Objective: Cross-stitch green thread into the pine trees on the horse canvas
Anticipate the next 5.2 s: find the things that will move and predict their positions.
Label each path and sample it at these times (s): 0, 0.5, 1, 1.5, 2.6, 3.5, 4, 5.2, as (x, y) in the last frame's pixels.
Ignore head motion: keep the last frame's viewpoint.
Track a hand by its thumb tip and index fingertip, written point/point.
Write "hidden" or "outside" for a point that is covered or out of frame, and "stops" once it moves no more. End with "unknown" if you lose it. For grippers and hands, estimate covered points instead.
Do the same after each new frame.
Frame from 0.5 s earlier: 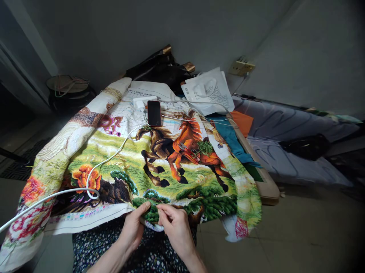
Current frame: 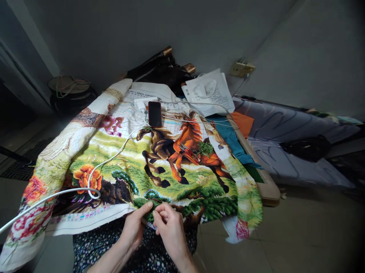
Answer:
needle with green thread: (153, 210) (153, 211) (153, 209) (170, 194) (156, 206) (154, 210) (153, 209) (172, 199)
right hand: (155, 210)/(154, 215) (155, 211)/(153, 217) (156, 207)/(154, 213) (173, 191)/(171, 195) (158, 210)/(153, 210) (154, 211)/(152, 215) (156, 209)/(153, 214) (172, 199)/(171, 205)

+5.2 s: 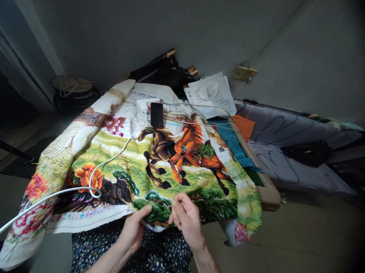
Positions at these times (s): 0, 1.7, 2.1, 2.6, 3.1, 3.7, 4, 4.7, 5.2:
horse-pattern cross-stitch canvas: (154, 169) (156, 169) (155, 169) (155, 168) (154, 170) (156, 161) (157, 152) (158, 155) (155, 153)
needle with green thread: (173, 200) hidden hidden hidden hidden hidden hidden hidden (119, 170)
left hand: (151, 204)/(153, 201) (154, 205)/(151, 202) (153, 206)/(150, 202) (153, 206)/(151, 202) (143, 221)/(138, 225) (150, 179)/(155, 175) (146, 165)/(151, 164) (144, 188)/(140, 192) (119, 173)/(121, 169)

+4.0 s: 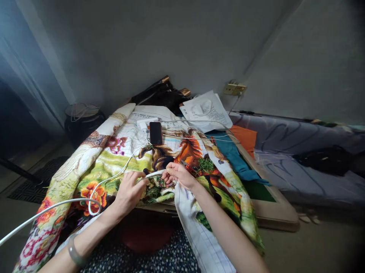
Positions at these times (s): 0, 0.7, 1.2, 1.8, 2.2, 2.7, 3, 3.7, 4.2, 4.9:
horse-pattern cross-stitch canvas: (155, 171) (156, 174) (152, 172) (147, 173) (147, 172) (145, 173) stops
needle with green thread: hidden hidden (119, 189) (114, 195) (120, 187) (116, 196) (124, 193) (122, 193) (122, 194) (125, 195)
left hand: (144, 184)/(149, 182) (143, 208)/(139, 212) (119, 193)/(121, 188) (111, 189)/(116, 201) (119, 189)/(121, 185) (115, 195)/(116, 202) (118, 189)/(124, 199) (119, 193)/(125, 202) (120, 192)/(127, 201) (123, 195)/(124, 204)
right hand: (166, 169)/(167, 172) (160, 169)/(157, 173) (150, 170)/(152, 173) (142, 181)/(146, 184) (143, 186)/(143, 189) (136, 186)/(139, 186) (133, 189)/(130, 191) (128, 197)/(124, 202) (125, 196)/(127, 201) (129, 194)/(132, 200)

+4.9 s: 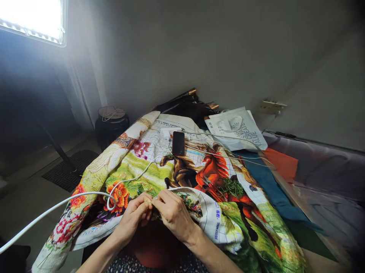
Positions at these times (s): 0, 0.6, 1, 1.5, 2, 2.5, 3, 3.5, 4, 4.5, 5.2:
needle with green thread: (152, 201) (153, 201) (154, 201) (153, 212) (151, 213) (152, 212) (154, 211) (153, 209) (146, 203) (154, 203) (154, 201)
left hand: (151, 201)/(149, 210) (151, 201)/(150, 211) (153, 205)/(152, 203) (154, 213)/(151, 215) (153, 214)/(149, 219) (150, 215)/(147, 221) (153, 211)/(150, 217) (152, 209)/(150, 215) (143, 199)/(137, 210) (157, 215)/(154, 205) (151, 202)/(155, 200)
right hand: (157, 201)/(158, 208) (157, 202)/(157, 208) (160, 202)/(159, 209) (158, 212)/(158, 222) (155, 213)/(157, 223) (158, 210)/(157, 219) (162, 211)/(159, 219) (157, 212)/(156, 219) (155, 208)/(155, 214) (157, 206)/(157, 211) (157, 208)/(159, 212)

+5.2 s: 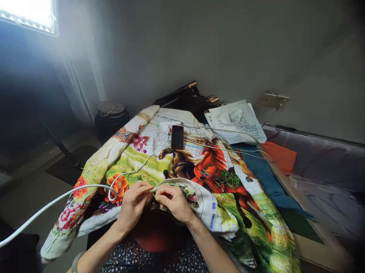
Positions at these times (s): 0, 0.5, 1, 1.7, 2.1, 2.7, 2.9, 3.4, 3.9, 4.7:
left hand: (150, 193)/(153, 191) (149, 195)/(148, 200) (153, 194)/(156, 192) (150, 192)/(152, 200) (149, 189)/(153, 198) (149, 191)/(152, 200) stops
right hand: (156, 197)/(158, 202) (157, 195)/(158, 198) (157, 197)/(158, 201) (158, 196)/(157, 199) (160, 196)/(154, 196) (156, 196)/(151, 198) (156, 196)/(151, 199) (158, 196)/(155, 201) (160, 195)/(159, 201) (161, 196)/(160, 201)

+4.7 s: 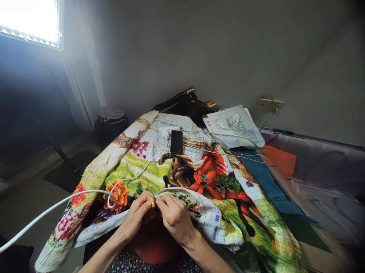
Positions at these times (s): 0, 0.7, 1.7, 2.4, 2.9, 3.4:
needle with green thread: (155, 199) (158, 201) (153, 206) stops
left hand: (153, 200)/(152, 209) (154, 203)/(155, 203) (154, 205)/(151, 209) (151, 205)/(148, 209) (153, 204)/(150, 209) (152, 209)/(148, 213)
right hand: (160, 203)/(159, 209) (163, 203)/(163, 211) (156, 207)/(156, 216) (159, 206)/(158, 215) (156, 207)/(156, 215) (161, 208)/(159, 217)

